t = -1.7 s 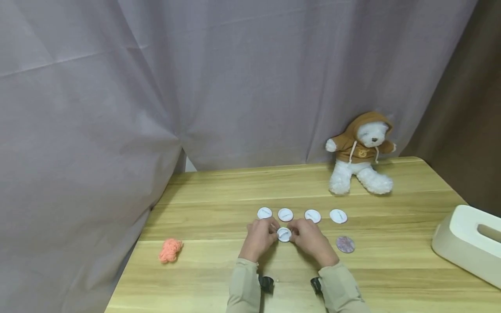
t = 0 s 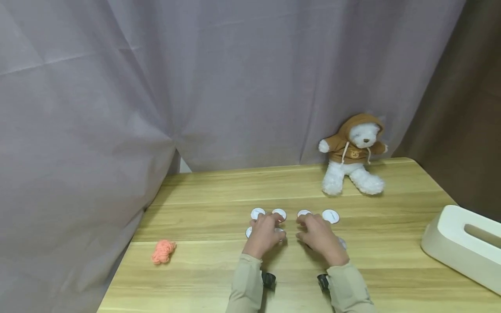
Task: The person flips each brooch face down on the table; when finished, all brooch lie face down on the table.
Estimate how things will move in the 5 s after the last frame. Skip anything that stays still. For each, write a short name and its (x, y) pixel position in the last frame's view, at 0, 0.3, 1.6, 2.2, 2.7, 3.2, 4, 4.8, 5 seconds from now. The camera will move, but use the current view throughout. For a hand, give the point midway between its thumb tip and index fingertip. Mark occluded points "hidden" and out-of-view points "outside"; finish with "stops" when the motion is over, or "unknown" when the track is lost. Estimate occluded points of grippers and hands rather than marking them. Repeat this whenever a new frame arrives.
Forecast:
dark blue round brooch with white back: (315, 242) (315, 242) (311, 239) (307, 232) (307, 232) (306, 234) (308, 236) hidden hidden
left hand: (291, 227) (299, 227) (314, 240) (312, 232) (310, 234) (309, 235) (317, 232) (338, 245) (339, 247)
right hand: (305, 228) (313, 231) (323, 241) (322, 232) (322, 235) (320, 235) (330, 235) (349, 246) (349, 246)

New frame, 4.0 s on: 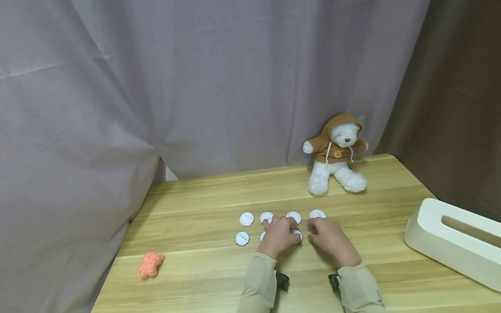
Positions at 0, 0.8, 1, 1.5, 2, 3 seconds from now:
left hand: (305, 233) (326, 244) (326, 246) (325, 244) (327, 236) (323, 236)
right hand: (317, 235) (336, 244) (336, 244) (336, 242) (336, 237) (333, 237)

